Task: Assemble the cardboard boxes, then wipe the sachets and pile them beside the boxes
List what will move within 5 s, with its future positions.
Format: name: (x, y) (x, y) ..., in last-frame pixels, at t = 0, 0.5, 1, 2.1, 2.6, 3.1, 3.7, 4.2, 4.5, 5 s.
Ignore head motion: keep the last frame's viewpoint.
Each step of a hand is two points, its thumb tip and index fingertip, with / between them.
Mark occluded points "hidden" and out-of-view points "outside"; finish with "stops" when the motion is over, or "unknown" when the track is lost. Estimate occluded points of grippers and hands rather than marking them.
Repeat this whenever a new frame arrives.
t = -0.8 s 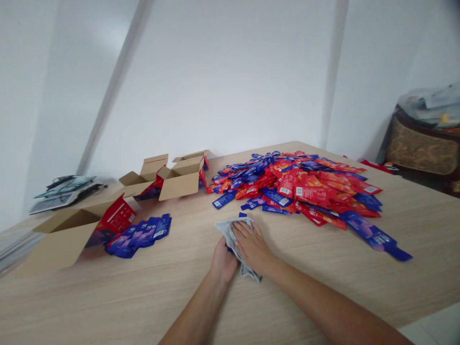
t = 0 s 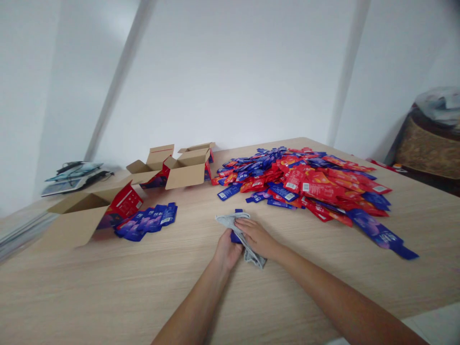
grey cloth: (241, 239) (256, 229) (243, 233) (248, 253) (248, 252) (246, 250) (248, 239) (242, 234) (247, 229) (253, 230)
blue sachet: (236, 232) (230, 221) (241, 232) (224, 216) (186, 208) (154, 213) (158, 217) stops
blue sachet: (229, 192) (229, 192) (229, 192) (229, 192) (229, 192) (229, 192) (235, 187) (247, 208) (245, 231) (245, 216)
left hand: (235, 225)/(239, 220) (230, 222)/(230, 214) (235, 220)/(245, 216) (223, 218)/(222, 210) (195, 217)/(195, 209) (155, 224)/(160, 215) (232, 195)/(231, 189) (235, 214)/(241, 213) (245, 222)/(249, 219) (245, 221)/(247, 217)
right hand: (244, 235)/(231, 224) (262, 220)/(250, 208) (244, 228)/(236, 214) (252, 243)/(238, 248) (253, 243)/(239, 247) (253, 241)/(239, 244) (251, 234)/(237, 228) (245, 227)/(238, 213) (250, 222)/(243, 213) (252, 218)/(245, 209)

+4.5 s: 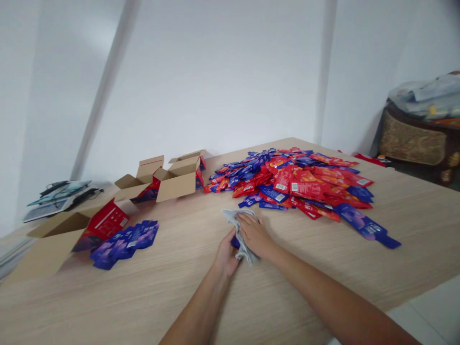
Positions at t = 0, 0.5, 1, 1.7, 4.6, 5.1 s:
grey cloth: (241, 236) (246, 237) (235, 256) (250, 247) (233, 249) (256, 229)
blue sachet: (236, 240) (233, 225) (226, 226) (236, 245) (145, 238) (145, 238)
left hand: (238, 229)/(242, 226) (237, 228)/(240, 223) (233, 231)/(240, 226) (247, 230)/(254, 230) (228, 234)/(230, 229) (230, 236)/(230, 228)
right hand: (243, 229)/(236, 220) (244, 225)/(237, 216) (230, 247)/(220, 233) (248, 224)/(245, 225) (236, 252)/(222, 236) (260, 225)/(248, 219)

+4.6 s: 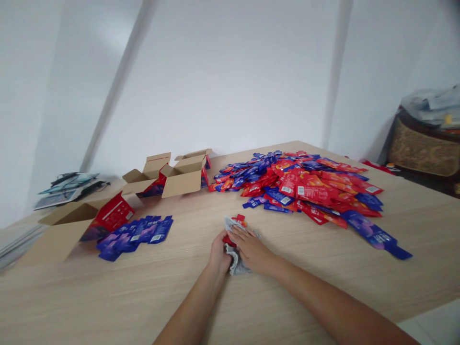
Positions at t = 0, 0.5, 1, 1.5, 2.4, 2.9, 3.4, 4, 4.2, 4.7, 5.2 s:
grey cloth: (236, 249) (260, 231) (233, 260) (244, 255) (246, 260) (250, 256) (248, 253) (253, 244) (257, 249) (246, 237) (267, 231)
red sachet: (233, 231) (238, 229) (224, 233) (245, 226) (240, 230) (205, 223) (186, 224) (164, 224) stops
blue sachet: (254, 202) (254, 202) (254, 202) (254, 202) (254, 202) (254, 202) (254, 202) (254, 202) (259, 200) (242, 230) (243, 242)
left hand: (232, 233)/(234, 229) (234, 236)/(234, 227) (226, 233)/(232, 227) (238, 230)/(246, 230) (235, 236)/(237, 237) (210, 234)/(211, 224) unknown
right hand: (240, 253)/(226, 235) (264, 227)/(252, 220) (230, 262)/(215, 245) (239, 236)/(232, 229) (248, 254)/(230, 254) (256, 248)/(240, 249) (255, 247)/(238, 248) (249, 242)/(240, 231) (258, 239)/(243, 237) (251, 232)/(239, 223) (261, 225)/(255, 218)

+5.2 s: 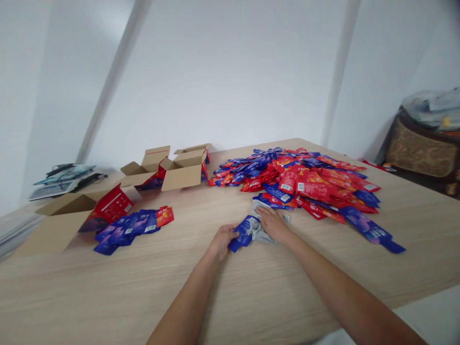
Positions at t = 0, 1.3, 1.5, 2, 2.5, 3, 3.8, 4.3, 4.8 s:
grey cloth: (266, 224) (257, 218) (260, 215) (258, 222) (252, 220) (264, 218) (252, 225) (254, 220) (266, 218)
blue sachet: (243, 234) (243, 225) (245, 223) (237, 225) (240, 227) (241, 218) (235, 230) (237, 230) (239, 225)
left hand: (243, 233)/(246, 226) (243, 234)/(247, 222) (247, 233)/(251, 223) (246, 233)/(244, 219) (243, 234)/(245, 222) (233, 223)/(237, 224) (230, 223)/(233, 229) (230, 224)/(233, 228) (230, 223)/(230, 220)
right hand: (260, 219)/(254, 211) (256, 227)/(248, 218) (259, 221)/(251, 215) (256, 222)/(251, 217) (255, 223)/(246, 213) (266, 215)/(258, 207) (253, 233)/(244, 232) (253, 230)/(240, 221) (261, 224)/(250, 215)

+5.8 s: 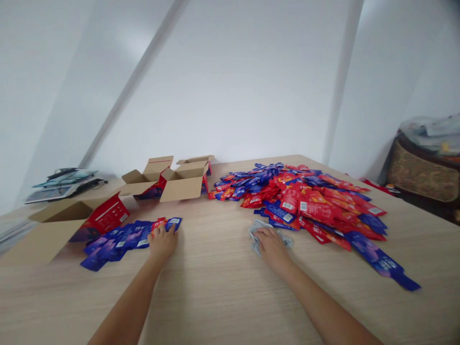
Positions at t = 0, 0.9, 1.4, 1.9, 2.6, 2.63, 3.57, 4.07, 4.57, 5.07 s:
grey cloth: (264, 239) (268, 256) (255, 255) (269, 236) (253, 244) (252, 242) (271, 243) (275, 246) (278, 241) (278, 235)
blue sachet: (172, 226) (162, 237) stops
blue sachet: (267, 213) (254, 219) (237, 230) (239, 234) (241, 246) (240, 245) (245, 247) (246, 245) (250, 245) (246, 239)
left hand: (177, 231)/(174, 226) (243, 237)/(250, 217) (241, 247)/(235, 233) (230, 236)/(235, 238) (241, 243)/(246, 248) (240, 243)/(246, 248) (240, 245)/(245, 248) (239, 245)/(242, 249) (240, 245)/(242, 250) (235, 241)/(238, 240)
right hand: (263, 242)/(253, 234) (263, 244)/(252, 238) (253, 241)/(251, 233) (264, 240)/(253, 233) (252, 252)/(239, 239) (251, 252)/(239, 240) (257, 248)/(248, 240) (265, 250)/(253, 247) (270, 242)/(259, 233) (277, 236)/(264, 225)

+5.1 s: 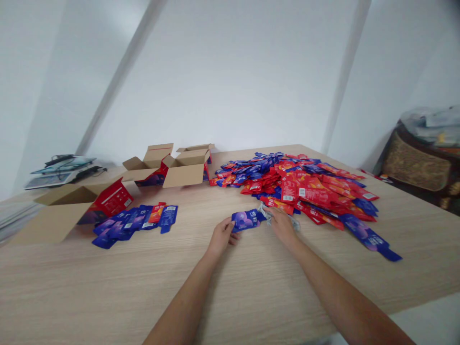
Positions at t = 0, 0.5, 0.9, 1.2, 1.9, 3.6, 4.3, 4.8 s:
grey cloth: (277, 217) (264, 221) (266, 221) (253, 223) (271, 221) (277, 217) (259, 232) (248, 237)
blue sachet: (247, 219) (243, 232) (243, 229) (242, 230) (242, 226) (168, 209) (170, 212) (170, 212)
red sachet: (278, 205) (278, 205) (278, 205) (278, 205) (278, 205) (278, 205) (240, 213) (231, 208)
blue sachet: (273, 209) (273, 209) (273, 209) (273, 209) (273, 209) (273, 209) (238, 226) (250, 218)
left hand: (237, 221)/(239, 221) (240, 232)/(238, 218) (241, 229)/(234, 219) (236, 227)/(236, 219) (233, 227)/(232, 217) (167, 223)/(173, 216) (232, 220)/(227, 219) (225, 215)/(220, 215)
right hand: (276, 217)/(264, 207) (258, 230)/(248, 219) (260, 233)/(249, 218) (254, 239)/(242, 222) (267, 230)/(256, 214) (276, 213)/(278, 202) (259, 227)/(255, 212) (247, 238)/(237, 224)

